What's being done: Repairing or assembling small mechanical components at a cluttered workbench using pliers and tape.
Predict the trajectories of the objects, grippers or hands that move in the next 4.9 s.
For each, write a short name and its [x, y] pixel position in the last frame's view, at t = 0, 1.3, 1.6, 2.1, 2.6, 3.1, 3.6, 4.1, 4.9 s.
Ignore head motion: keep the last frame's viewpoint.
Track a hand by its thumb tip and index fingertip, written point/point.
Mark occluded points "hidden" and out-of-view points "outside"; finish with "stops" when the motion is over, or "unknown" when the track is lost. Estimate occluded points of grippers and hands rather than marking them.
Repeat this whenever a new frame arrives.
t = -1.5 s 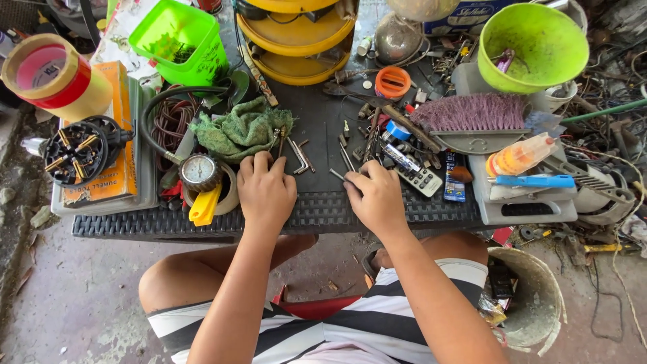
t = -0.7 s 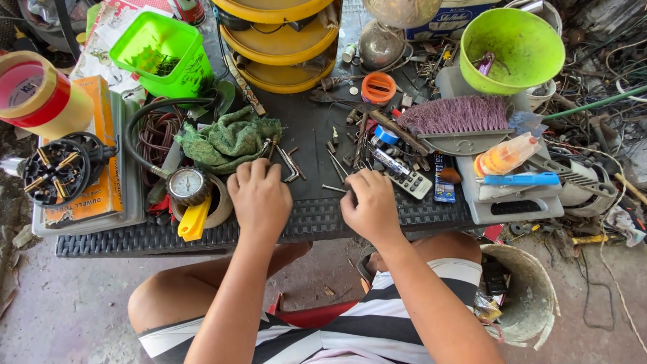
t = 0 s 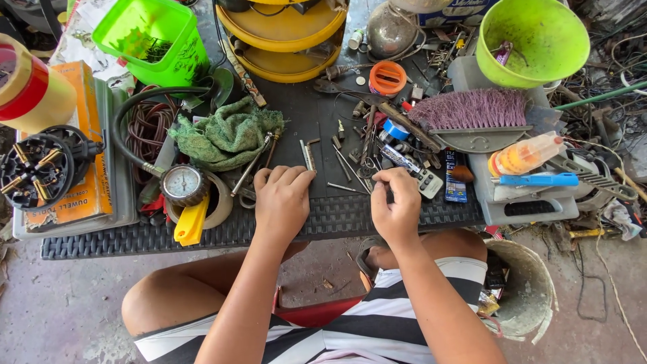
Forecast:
rusty drill bit: [368, 134] [368, 134] [368, 134] [370, 124] [355, 109] [354, 107] [335, 94] [291, 160] [291, 150]
left hand: [306, 180]/[313, 175] [317, 181]/[317, 175] [344, 176]/[345, 169] [369, 147]/[358, 143] [339, 118]/[336, 114] [337, 116]/[338, 107] [327, 84]/[325, 78] [287, 129]/[273, 112] [345, 114]/[343, 109]
right hand: [383, 181]/[373, 180] [403, 189]/[401, 189] [421, 180]/[419, 172] [415, 175]/[423, 168] [409, 180]/[415, 174] stops

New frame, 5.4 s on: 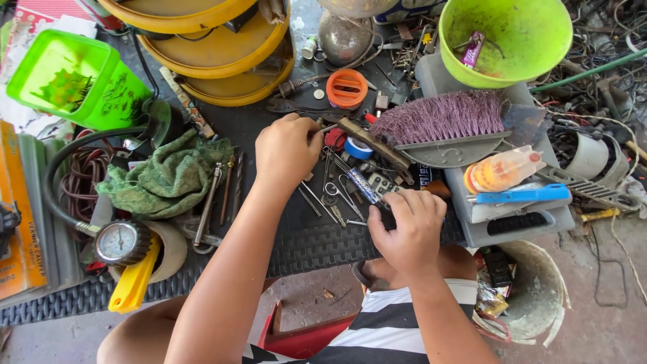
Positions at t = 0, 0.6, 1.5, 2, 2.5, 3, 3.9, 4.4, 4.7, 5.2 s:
dark steel hex key: [326, 128] [273, 162] [252, 197] stops
long silver screw: [358, 222] [358, 222] [358, 222] [358, 222] [358, 222] [358, 222] [369, 225] [374, 221] [260, 145] [256, 142]
left hand: [319, 135]/[316, 132] [258, 179]/[257, 177] [257, 215]/[248, 218] [267, 212]/[259, 202] [329, 207]/[338, 195] [321, 190]/[328, 187] [306, 226]/[304, 217] [309, 236]/[311, 220] stops
right hand: [373, 205]/[384, 200] [372, 207]/[382, 201] [373, 205]/[382, 200] [373, 206]/[384, 202] [389, 200]/[393, 208] [381, 215]/[382, 208] [373, 218]/[367, 214] [373, 211]/[371, 211] [268, 160]/[270, 159] [269, 140]/[271, 140]

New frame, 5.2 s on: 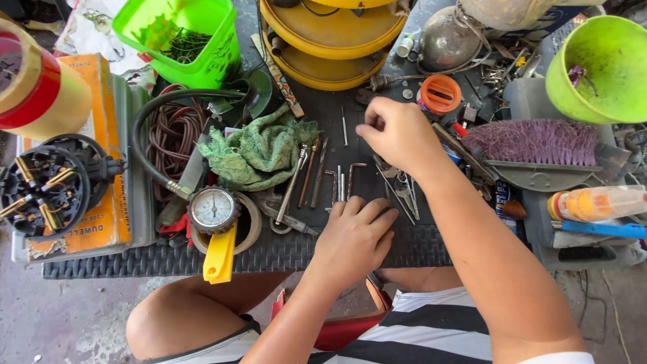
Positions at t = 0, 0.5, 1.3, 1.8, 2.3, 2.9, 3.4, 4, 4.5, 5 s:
right hand: [365, 130]/[367, 130] [373, 162]/[377, 159] [498, 336]/[483, 333] unknown

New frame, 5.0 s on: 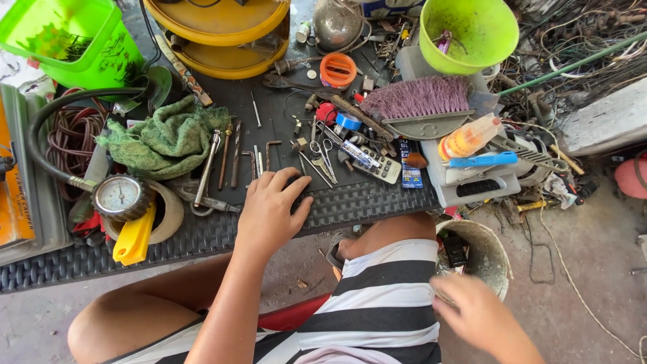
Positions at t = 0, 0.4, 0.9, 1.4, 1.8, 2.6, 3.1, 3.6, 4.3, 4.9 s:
blue and white patterned lighter: [360, 156] [356, 149] [384, 159] [362, 161] [362, 161] [350, 240] [349, 261] [368, 223] [374, 211] [370, 211]
right hand: [435, 302]/[430, 286] [367, 166]/[375, 154] [395, 143]/[391, 137] [370, 141]/[356, 163] [375, 142]/[352, 151] [364, 239]/[332, 245] [359, 264]/[331, 260] [381, 213]/[354, 239] [387, 192]/[364, 226] [388, 197]/[359, 221]

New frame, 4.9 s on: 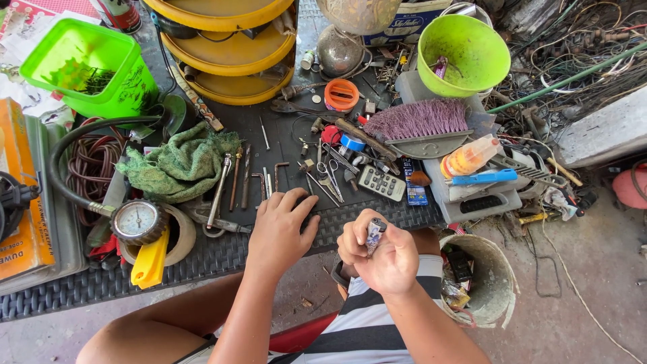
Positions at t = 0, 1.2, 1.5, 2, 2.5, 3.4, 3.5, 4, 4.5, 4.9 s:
blue and white patterned lighter: [375, 235] [446, 108] [459, 85] stops
brown sharpening stone: [365, 139] [365, 139] [357, 136] [361, 119] [299, 210] [306, 227] [297, 232] [14, 254] outside outside
left hand: [316, 217]/[316, 200] [315, 220]/[316, 201] [316, 220]/[316, 204] [316, 219]/[316, 201] [271, 188]/[302, 186] [294, 220]/[296, 216] [282, 231]/[280, 216] outside outside [57, 187]/[43, 173]
right hand: [392, 220]/[365, 245] [446, 67]/[447, 77] [371, 144]/[376, 143] [369, 137]/[369, 132] [307, 224]/[304, 237] [311, 252]/[316, 257] [308, 258]/[315, 265] [290, 225]/[284, 200] [280, 225]/[274, 210] [286, 223]/[279, 214]

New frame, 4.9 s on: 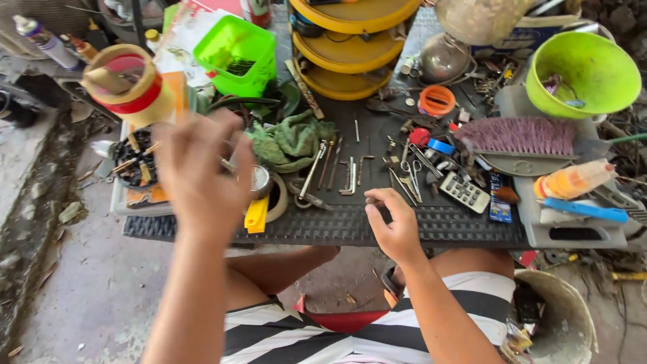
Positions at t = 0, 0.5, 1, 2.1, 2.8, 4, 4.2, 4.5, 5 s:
round orange plastic container: [436, 101] [436, 101] [436, 101] [436, 101] [426, 94] [405, 102] [405, 102] [404, 111] [423, 107]
left hand: [237, 135]/[236, 122] [369, 185]/[357, 172] [385, 171]/[385, 151] [370, 100]/[381, 108] [369, 114]/[377, 108] [391, 110]/[389, 94] [388, 108]/[389, 92] [390, 107]/[394, 91] [398, 119]/[402, 101]
right hand: [371, 205]/[366, 196] [393, 204]/[390, 201] [396, 200]/[394, 198] [452, 137]/[455, 132] [413, 111]/[433, 86] [399, 119]/[418, 80] [397, 120]/[417, 82] [391, 126]/[417, 85] [396, 111]/[449, 77]

